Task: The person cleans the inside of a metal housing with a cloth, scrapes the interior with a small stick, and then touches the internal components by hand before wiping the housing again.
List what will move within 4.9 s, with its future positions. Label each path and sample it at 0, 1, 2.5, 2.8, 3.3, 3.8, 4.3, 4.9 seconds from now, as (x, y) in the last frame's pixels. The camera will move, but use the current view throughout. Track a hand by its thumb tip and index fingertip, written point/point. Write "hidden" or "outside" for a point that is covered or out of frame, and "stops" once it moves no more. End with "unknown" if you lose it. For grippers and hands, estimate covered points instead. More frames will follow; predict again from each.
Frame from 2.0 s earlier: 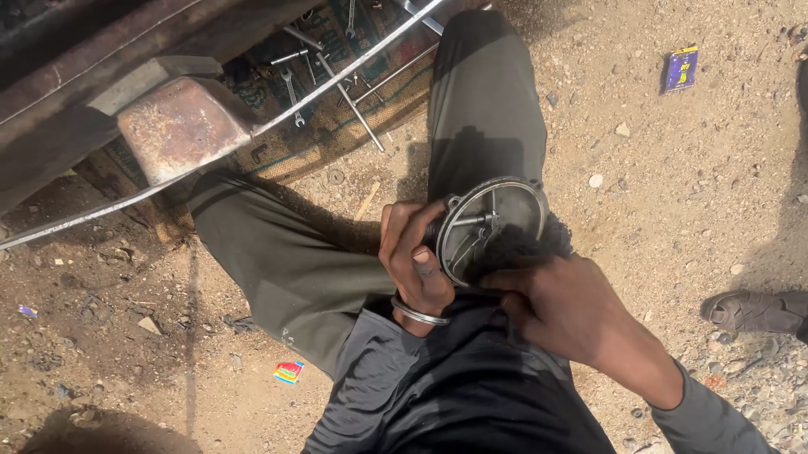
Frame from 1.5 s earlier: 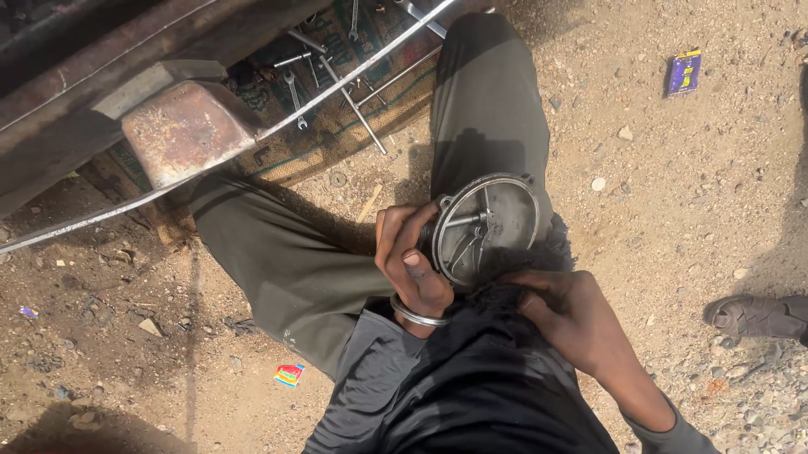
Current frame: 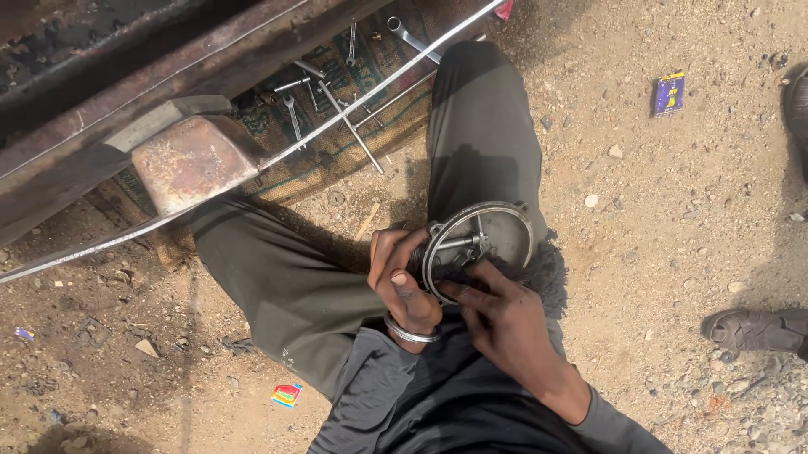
round metal housing: (478, 251) (490, 263) (476, 252) (471, 250) (487, 252) (479, 248) (484, 236) (479, 223)
dark cloth rag: (533, 271) (487, 299) (483, 237) (532, 264) hidden hidden hidden (560, 215)
left hand: (395, 270)/(427, 227) (404, 284)/(437, 234) (387, 282)/(422, 220) (378, 275)/(415, 216) (435, 241)/(439, 190) (396, 201)/(427, 204) (391, 194)/(417, 230) (386, 188)/(405, 204)
right hand: (466, 305)/(441, 284) (482, 322)/(448, 282) (497, 260)/(489, 231) (514, 295)/(505, 275) (513, 204)/(525, 218) (521, 206)/(522, 219) (541, 198)/(541, 189) (515, 261)/(480, 225)

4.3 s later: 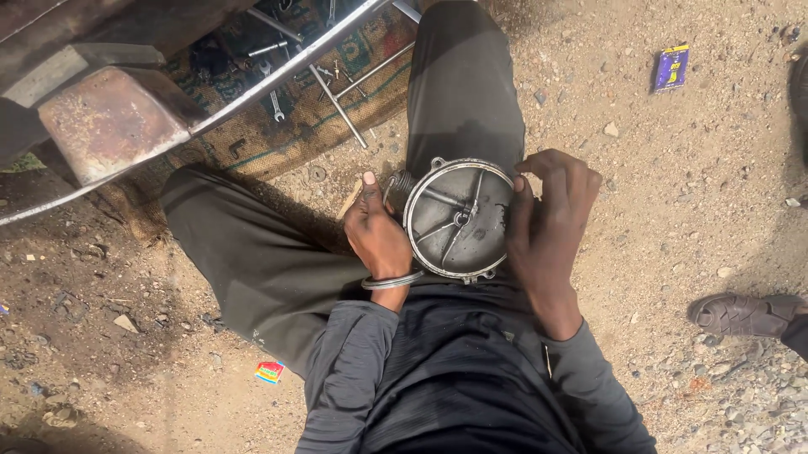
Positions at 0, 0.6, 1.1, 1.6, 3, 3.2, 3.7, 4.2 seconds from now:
round metal housing: (462, 218) (458, 204) (457, 202) (466, 211) (436, 216) (441, 223) (445, 229) (429, 236)
dark cloth rag: hidden (547, 195) (526, 209) (529, 146) stops
left hand: (366, 174)/(396, 212) (360, 166)/(382, 184) (360, 164)/(383, 186) (373, 165)/(395, 195) (353, 182)/(371, 182) (375, 176)/(391, 198) (365, 183)/(385, 212) (362, 212)/(373, 176)
right hand: (521, 178)/(521, 168) (495, 245)/(458, 206) (518, 249)/(502, 229) (504, 220)/(472, 186) (437, 200)/(452, 162) (448, 193)/(462, 161) (460, 193)/(466, 178) (475, 186)/(469, 182)

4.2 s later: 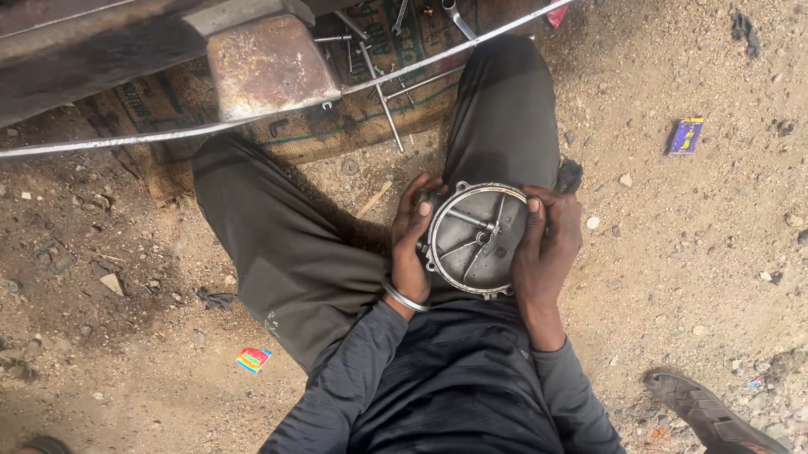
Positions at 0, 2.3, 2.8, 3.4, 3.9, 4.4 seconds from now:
round metal housing: (481, 238) (472, 201) (470, 209) (469, 205) (510, 212) (521, 216)
thin flat metal blade: hidden hidden hidden (528, 98) (541, 235) (533, 217)
left hand: (424, 204)/(432, 173) (394, 166)/(436, 190) (391, 174)/(423, 195) (369, 174)/(407, 196) (414, 165)/(435, 183) (430, 157)/(446, 177)

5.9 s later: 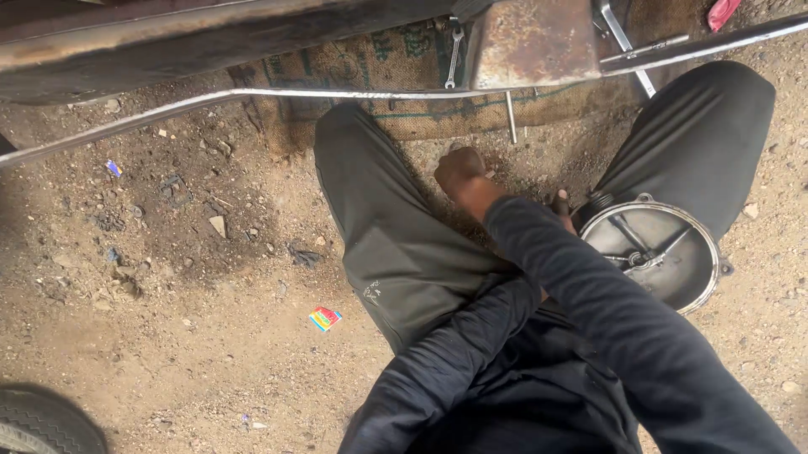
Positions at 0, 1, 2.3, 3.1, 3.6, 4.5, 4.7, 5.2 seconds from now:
round metal housing: (648, 256) (616, 243) (616, 245) (645, 262) (637, 260) (641, 259) (647, 262) (636, 259)
small wooden stick: hidden hidden (658, 315) (669, 270) (664, 294) (667, 266) (672, 279) (678, 272)
left hand: (519, 190)/(528, 207) (533, 194)/(533, 219) (529, 177)/(540, 206) (566, 187)/(569, 210) (557, 185)/(560, 200) (565, 185)/(565, 196) (571, 186)/(569, 207) (557, 182)/(559, 203)
right hand: (470, 191)/(464, 183) (409, 199)/(408, 201) (657, 351)/(647, 331) (648, 292)/(645, 260) (651, 304)/(654, 289) (652, 296)/(648, 255) (654, 288)/(649, 279) (667, 301)/(662, 264)

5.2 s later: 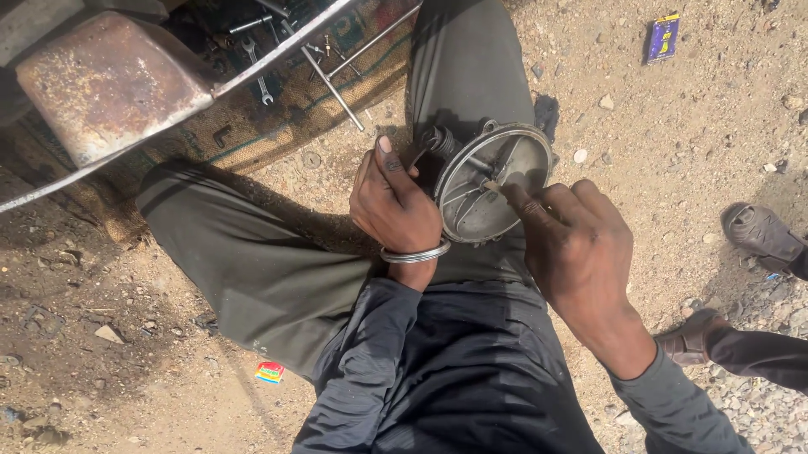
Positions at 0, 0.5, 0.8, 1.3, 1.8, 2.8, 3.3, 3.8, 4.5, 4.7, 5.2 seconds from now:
round metal housing: (492, 183) (492, 179) (507, 191) (471, 173) (475, 175) (497, 176) (507, 176) (506, 177) (500, 170) (480, 165) (482, 169)
small wooden stick: (497, 188) (496, 186) (510, 204) (507, 195) (547, 167) (531, 153) (517, 150) (509, 159) (594, 118) (548, 156) (546, 58)
left hand: (380, 141)/(405, 158) (382, 142)/(402, 149) (396, 144)/(419, 164) (367, 132)/(396, 155) (367, 133)/(397, 158) (396, 135)/(413, 164) (408, 133)/(424, 155) (410, 130)/(422, 146) (398, 126)/(411, 148) (393, 121)/(402, 124) (433, 177)/(404, 118)
right hand: (535, 211)/(512, 179) (510, 200)/(503, 175) (521, 223)/(510, 206) (517, 216)/(515, 190) (558, 181)/(551, 174) (547, 174)/(534, 155) (529, 173)/(520, 156) (528, 182)/(520, 155) (589, 145)/(586, 139) (558, 163)/(553, 155) (561, 79)/(541, 65)

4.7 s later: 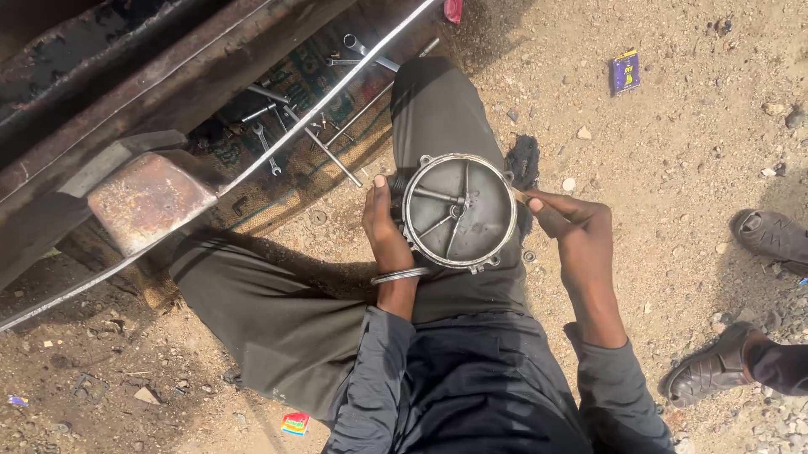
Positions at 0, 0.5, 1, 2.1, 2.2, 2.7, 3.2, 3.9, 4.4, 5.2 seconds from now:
round metal housing: (460, 211) (457, 218) (447, 226) (429, 188) (430, 191) (430, 194) (433, 196) (420, 199) (411, 191) (409, 191)
small wooden stick: (521, 197) (499, 120) (492, 151) hidden hidden hidden (454, 203) (530, 156) (413, 220) (417, 216)
left hand: (376, 182)/(388, 180) (415, 228)/(385, 180) (406, 228)/(377, 240) (389, 194)/(365, 216) (389, 195)/(365, 218) (396, 197)/(373, 214) (401, 200)/(373, 218) (382, 213)/(358, 232) (377, 210)/(351, 235) (377, 206)/(350, 231)
right hand: (531, 203)/(527, 194) (513, 138)/(499, 124) (503, 170)/(496, 159) (459, 228)/(438, 190) (464, 232)/(441, 193) (462, 229)/(439, 192) (475, 208)/(459, 211) (534, 174)/(533, 160) (431, 241)/(423, 224) (437, 225)/(422, 208)

